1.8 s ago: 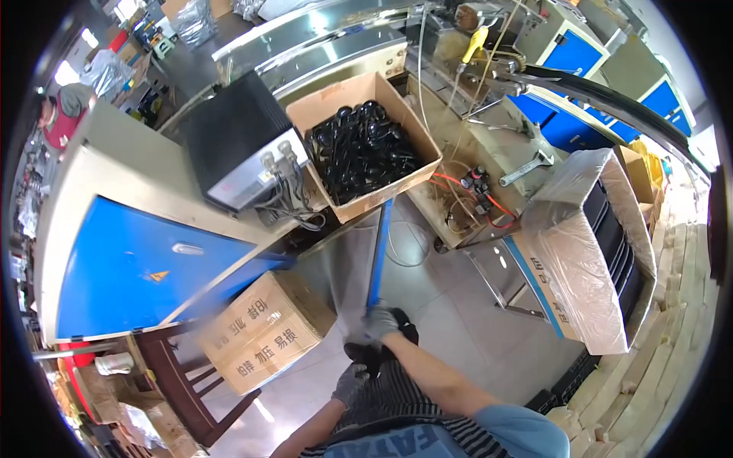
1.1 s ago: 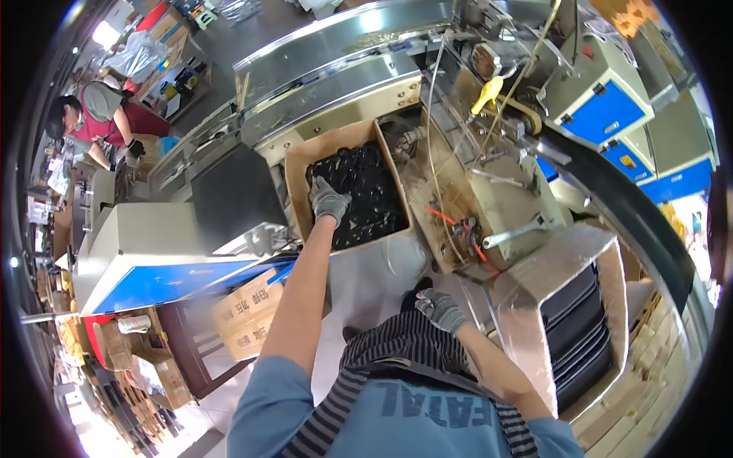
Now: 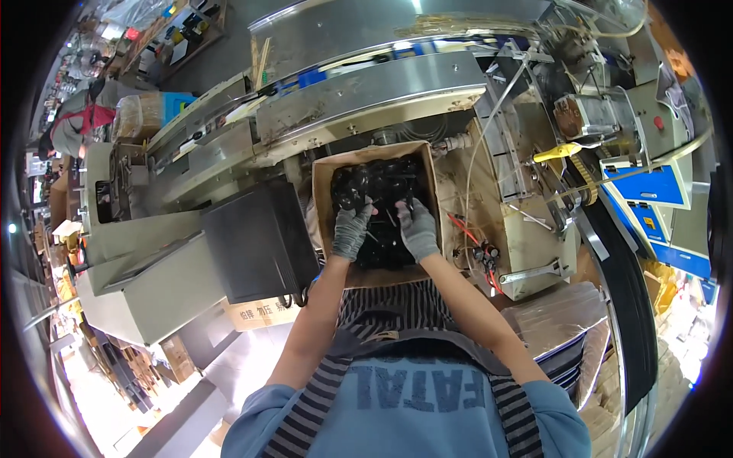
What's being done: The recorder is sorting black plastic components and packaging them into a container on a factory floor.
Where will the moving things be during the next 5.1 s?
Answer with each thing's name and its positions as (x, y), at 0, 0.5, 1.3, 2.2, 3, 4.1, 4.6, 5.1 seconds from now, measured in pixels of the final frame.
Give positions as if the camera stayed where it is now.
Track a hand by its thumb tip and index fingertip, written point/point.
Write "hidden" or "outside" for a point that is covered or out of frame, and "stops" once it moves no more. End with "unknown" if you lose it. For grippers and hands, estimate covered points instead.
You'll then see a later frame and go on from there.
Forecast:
bunch of black plastic spoons: (353, 195) (358, 184) (355, 187) (401, 191) (402, 230) (380, 190) (370, 249) (367, 247)
left hand: (370, 202)/(370, 200) (373, 197)/(375, 184) (389, 192)/(384, 189) (386, 189)/(385, 185) (400, 244)/(395, 232) (384, 191)/(372, 197) (382, 253)/(381, 249) (377, 242)/(378, 239)
right hand: (402, 205)/(403, 204) (374, 171)/(363, 185) (393, 218)/(393, 211) (425, 215)/(424, 205) (408, 237)/(402, 220) (398, 192)/(403, 188) (372, 184)/(374, 174) (381, 248)/(374, 238)

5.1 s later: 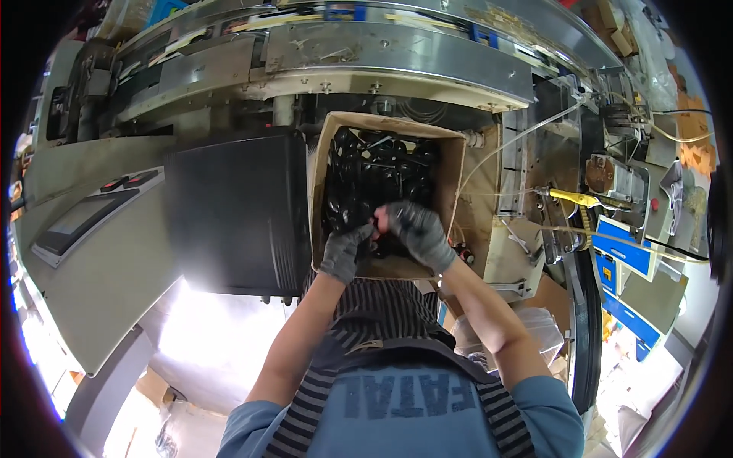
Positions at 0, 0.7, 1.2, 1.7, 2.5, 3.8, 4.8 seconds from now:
bunch of black plastic spoons: (357, 227) (358, 258) (359, 271) (357, 279) (358, 274) (373, 192) (407, 185)
left hand: (371, 224)/(371, 220) (378, 272)/(376, 256) (376, 283)/(377, 268) (376, 291)/(375, 278) (376, 289)/(374, 275) (396, 195)/(394, 184) (417, 176)/(413, 189)
right hand: (384, 238)/(378, 223) (366, 143)/(365, 134) (357, 174)/(362, 162) (341, 196)/(339, 190) (357, 200)/(353, 192) (377, 205)/(381, 188) (462, 297)/(466, 295)

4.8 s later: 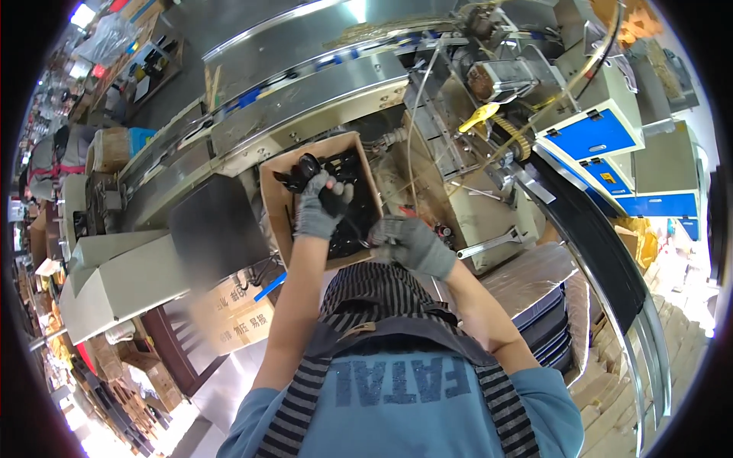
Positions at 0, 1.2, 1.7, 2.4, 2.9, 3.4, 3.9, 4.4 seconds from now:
bunch of black plastic spoons: (315, 183) (293, 309) (293, 314) (296, 322) (338, 287) (360, 200) (425, 215) (489, 282)
yellow air blow gun: (479, 116) (360, 294) (326, 285) (336, 286) (483, 115) stops
left hand: (318, 174)/(321, 184) (314, 319)/(303, 301) (290, 322)/(284, 309) (298, 319)/(300, 310) (356, 290)/(354, 283) (384, 225)/(385, 194) (433, 261)/(441, 227) (492, 311)/(499, 289)
right hand: (378, 239)/(380, 235) (373, 307)/(378, 293) (340, 299)/(350, 277) (351, 295)/(355, 279) (458, 121)/(473, 118) (423, 172)/(429, 154) (450, 215)/(452, 191) (511, 287)/(512, 267)

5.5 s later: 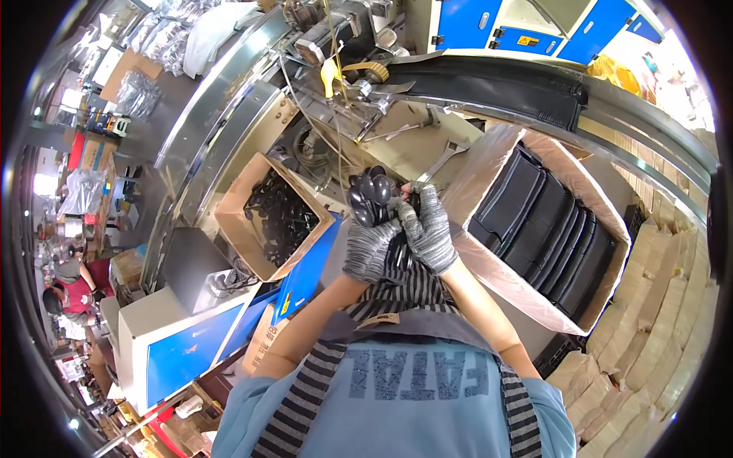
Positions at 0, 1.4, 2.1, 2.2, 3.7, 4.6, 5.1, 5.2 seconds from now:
bunch of black plastic spoons: (377, 204) (381, 216) (382, 224) (381, 223) (386, 256) (392, 272) (409, 280) (412, 274)
left hand: (406, 218)/(395, 192) (383, 224)/(376, 206) (385, 240)/(384, 206) (384, 240)/(384, 209) (380, 275)/(403, 242) (395, 294)/(408, 277) (412, 298)/(428, 282) (414, 295)/(432, 280)
right hand: (403, 203)/(407, 190) (393, 204)/(402, 199) (378, 226)/(379, 196) (379, 224)/(380, 196) (378, 260)/(367, 236) (382, 286)/(383, 261) (416, 303)/(412, 256) (417, 299)/(414, 249)

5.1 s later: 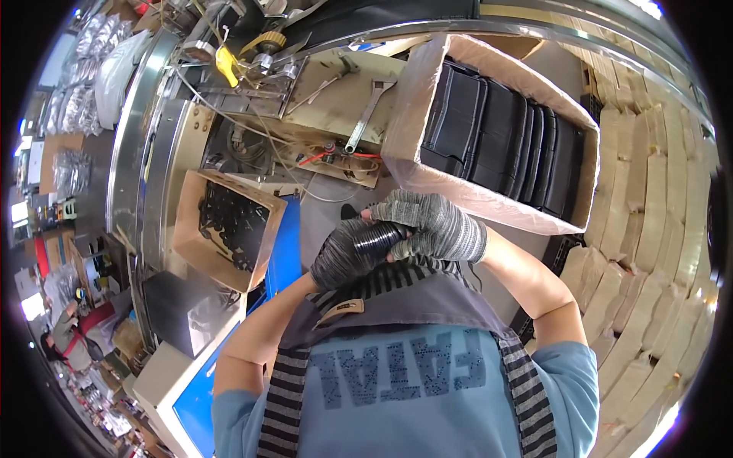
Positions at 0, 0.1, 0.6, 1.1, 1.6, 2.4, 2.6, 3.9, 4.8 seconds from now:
bunch of black plastic spoons: (377, 238) (376, 231) (375, 208) (368, 152) (522, 8) (488, 15) (484, 20) hidden hidden
nested stack of black plastic spoons: hidden hidden hidden hidden hidden hidden hidden (463, 128) outside
left hand: (388, 254)/(400, 232) (389, 252)/(402, 229) (391, 170)/(419, 172) (361, 84)/(388, 91) outside (454, 28)/(458, 11) (460, 41)/(464, 17) (449, 167)/(451, 165) outside
right hand: (391, 261)/(368, 212) (391, 256)/(367, 203) (359, 174)/(356, 156) (369, 106)/(380, 61) outside (498, 2)/(506, 3) (496, 6)/(505, 7) (472, 172)/(467, 172) outside

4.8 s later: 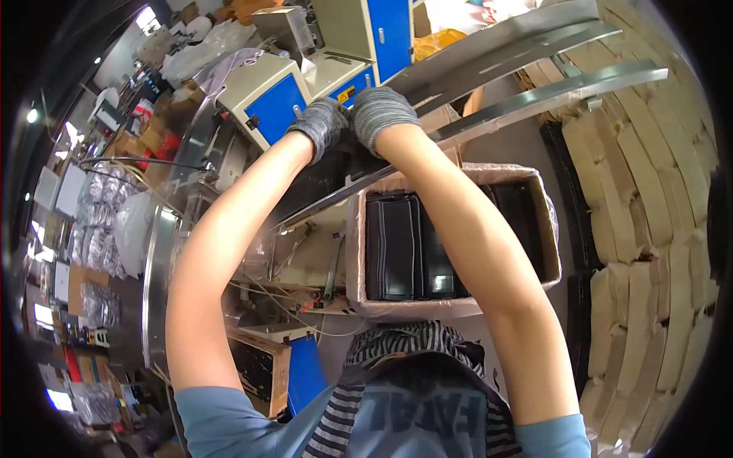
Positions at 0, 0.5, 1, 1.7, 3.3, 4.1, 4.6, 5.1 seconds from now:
nested stack of black plastic spoons: (347, 147) (349, 167) (347, 163) (347, 163) (347, 163) (347, 163) (347, 163) hidden
left hand: (351, 133)/(353, 121) (333, 162)/(332, 153) (398, 257)/(397, 243) (393, 221)/(398, 223) (379, 243)/(384, 243) (403, 239)/(398, 236) (403, 210)/(401, 208) (409, 206)/(401, 202)
right hand: (361, 113)/(366, 111) (353, 134)/(356, 128) (411, 213)/(417, 206) (413, 227)/(408, 217) unknown

